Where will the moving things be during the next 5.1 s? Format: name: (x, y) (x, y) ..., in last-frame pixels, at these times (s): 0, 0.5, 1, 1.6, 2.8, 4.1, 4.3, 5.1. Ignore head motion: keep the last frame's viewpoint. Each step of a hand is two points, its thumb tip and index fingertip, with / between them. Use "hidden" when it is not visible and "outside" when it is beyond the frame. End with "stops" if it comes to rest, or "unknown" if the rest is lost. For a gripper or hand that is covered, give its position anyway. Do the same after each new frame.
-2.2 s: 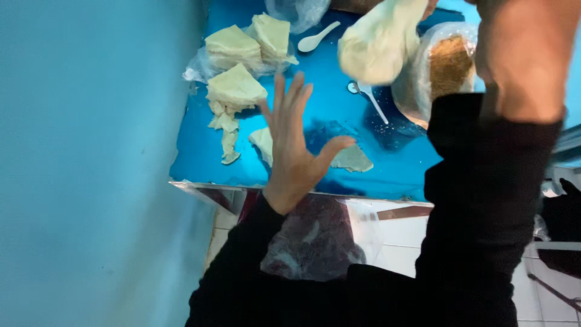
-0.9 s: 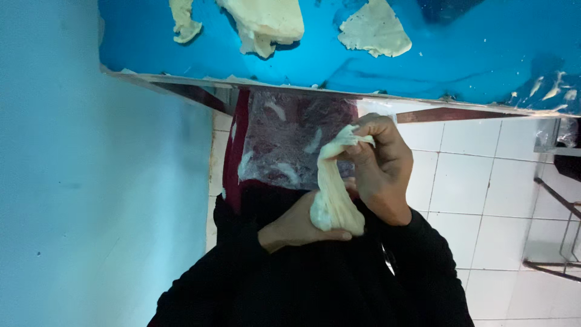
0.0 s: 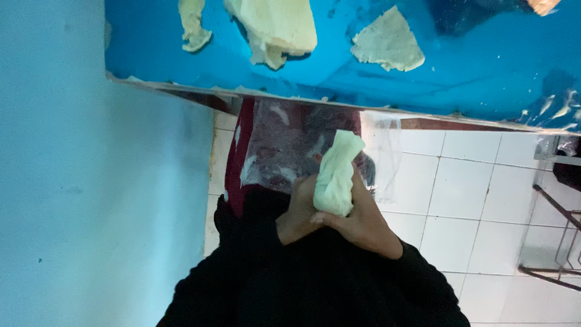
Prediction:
plastic piping bag of pale dough: (335, 182) (344, 180) (350, 184) (343, 182) (347, 181) (346, 115) (351, 120) (369, 112)
left hand: (349, 204)/(344, 184) (353, 219)/(357, 193) (353, 217)/(361, 196) (352, 214)/(353, 197) (346, 203)/(358, 195) (341, 132)/(352, 128) (350, 132)/(359, 142) (355, 131)/(345, 105)
right hand: (315, 221)/(341, 151) (331, 223)/(340, 147) (332, 220)/(325, 168) (333, 222)/(332, 158) (359, 201)/(355, 146) (363, 139)/(361, 112) (359, 140)/(357, 119) (355, 136)/(346, 119)

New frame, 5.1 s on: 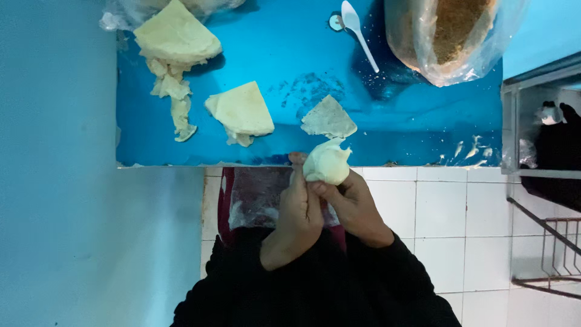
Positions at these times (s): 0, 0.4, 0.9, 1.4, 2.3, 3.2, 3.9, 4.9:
plastic piping bag of pale dough: (327, 164) (316, 162) (317, 165) (341, 157) (431, 223) (463, 236) (461, 236) (500, 249)
small oblong lump of dough: hidden hidden hidden hidden hidden (502, 156) (495, 156) (471, 143)
left hand: (316, 181)/(308, 160) (306, 187)/(319, 191) (319, 187)/(326, 199) (342, 206)/(341, 191) (410, 265)/(416, 235) (457, 271)/(458, 235) (459, 268)/(458, 235) (496, 278)/(491, 233)
right hand: (318, 184)/(310, 170) (322, 192)/(307, 164) (323, 178)/(315, 157) (335, 173)/(340, 141) (474, 183)/(476, 158) (490, 182)/(518, 166) (492, 186)/(519, 172) (540, 178)/(543, 179)

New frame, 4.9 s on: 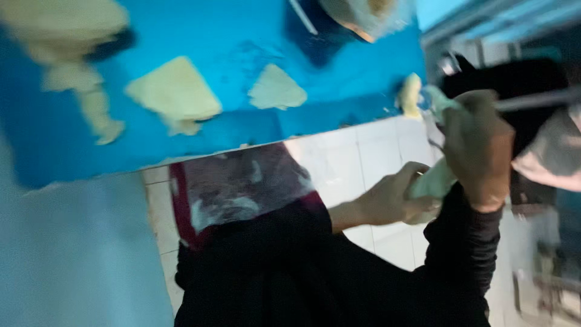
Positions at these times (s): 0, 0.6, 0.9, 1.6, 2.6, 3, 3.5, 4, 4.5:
plastic piping bag of pale dough: (434, 177) (251, 104) (235, 11) outside outside outside outside stops
left hand: (434, 203)/(424, 168) (252, 99)/(243, 76) outside outside (246, 113)/(236, 79) (253, 117)/(245, 86) (260, 116)/(257, 88) (262, 128)/(258, 103) (251, 121)/(253, 95)
right hand: (453, 112)/(454, 113) (274, 44)/(286, 30) outside outside outside outside outside (367, 41)/(339, 89) (296, 99)/(293, 57)

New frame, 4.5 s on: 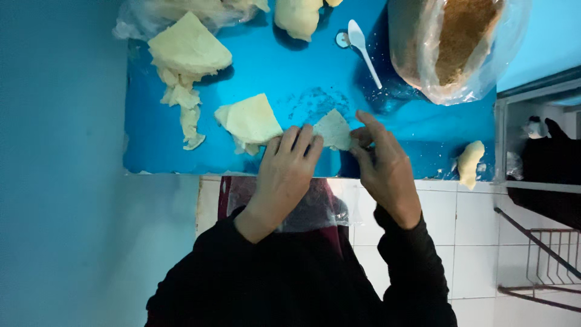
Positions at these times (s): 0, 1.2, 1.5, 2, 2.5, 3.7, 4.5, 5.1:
thin ragged pastry wrapper: (333, 131) (324, 146) (325, 145) (322, 143) (326, 146) (323, 144) (322, 143) (325, 147)
left hand: (308, 158)/(316, 137) (309, 179)/(312, 157) (314, 177)/(322, 153) (316, 179)/(326, 158) (318, 179)/(326, 160) (313, 179)/(324, 163) (312, 177)/(324, 157) (304, 179)/(324, 161)
right hand: (356, 147)/(362, 111) (350, 133)/(344, 124) (369, 142)/(334, 120) (360, 147)/(330, 132) (359, 134)/(343, 109) (363, 156)/(339, 149) (357, 170)/(344, 153) (502, 19)/outside

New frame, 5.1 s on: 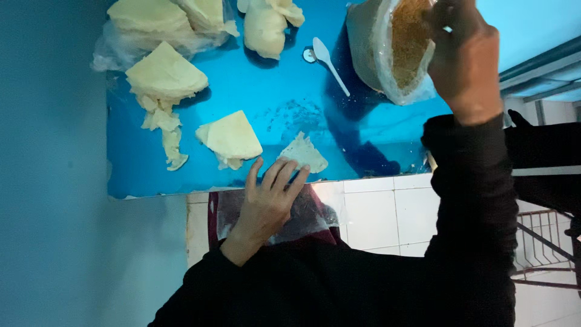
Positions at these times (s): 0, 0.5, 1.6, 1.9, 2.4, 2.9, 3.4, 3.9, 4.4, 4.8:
thin ragged pastry wrapper: (303, 154) (304, 154) (305, 153) (299, 151) (305, 153) (306, 153) (303, 147) (300, 145) (303, 150) (303, 141)
left hand: (288, 188)/(304, 167) (288, 187)/(305, 168) (289, 160)/(282, 162) (290, 163)/(280, 161) (293, 164)/(288, 157) (288, 176)/(296, 159) (297, 166)/(299, 158) (295, 166)/(296, 159) (294, 153)/(296, 146) (294, 156)/(295, 150)
right hand: (440, 28)/(439, 10) (418, 35)/outside (327, 135)/(337, 111) (313, 161)/(311, 151) (329, 163)/(327, 141) (335, 163)/(328, 134) (314, 175)/(308, 137) (312, 157)/(302, 122) (312, 154)/(307, 113) (315, 151)/(315, 122)

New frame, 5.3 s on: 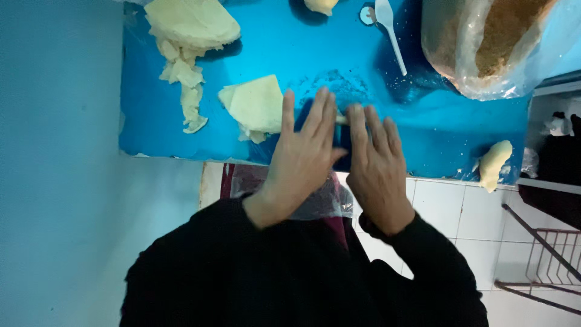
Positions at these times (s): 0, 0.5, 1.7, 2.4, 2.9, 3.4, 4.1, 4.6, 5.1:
thin ragged pastry wrapper: (341, 119) (418, 114) stops
thin triangular pastry wrapper: hidden hidden (253, 91) (427, 70) (337, 130) (335, 142) (331, 145) (338, 135) (338, 136)
left hand: (342, 149)/(336, 102) (313, 123)/(304, 83) (238, 129)/(241, 104) (260, 125)/(262, 104) (320, 167)/(321, 150) (317, 175)/(322, 157) (312, 179)/(319, 163) (318, 168)/(326, 150) (318, 169)/(327, 151)
right hand: (361, 144)/(355, 107) (356, 121)/(359, 83) (267, 115)/(272, 63) (403, 101)/(440, 71) (368, 153)/(364, 120) (473, 223)/(475, 178) (458, 221)/(461, 207) (377, 130)/(353, 125) (363, 132)/(333, 112)

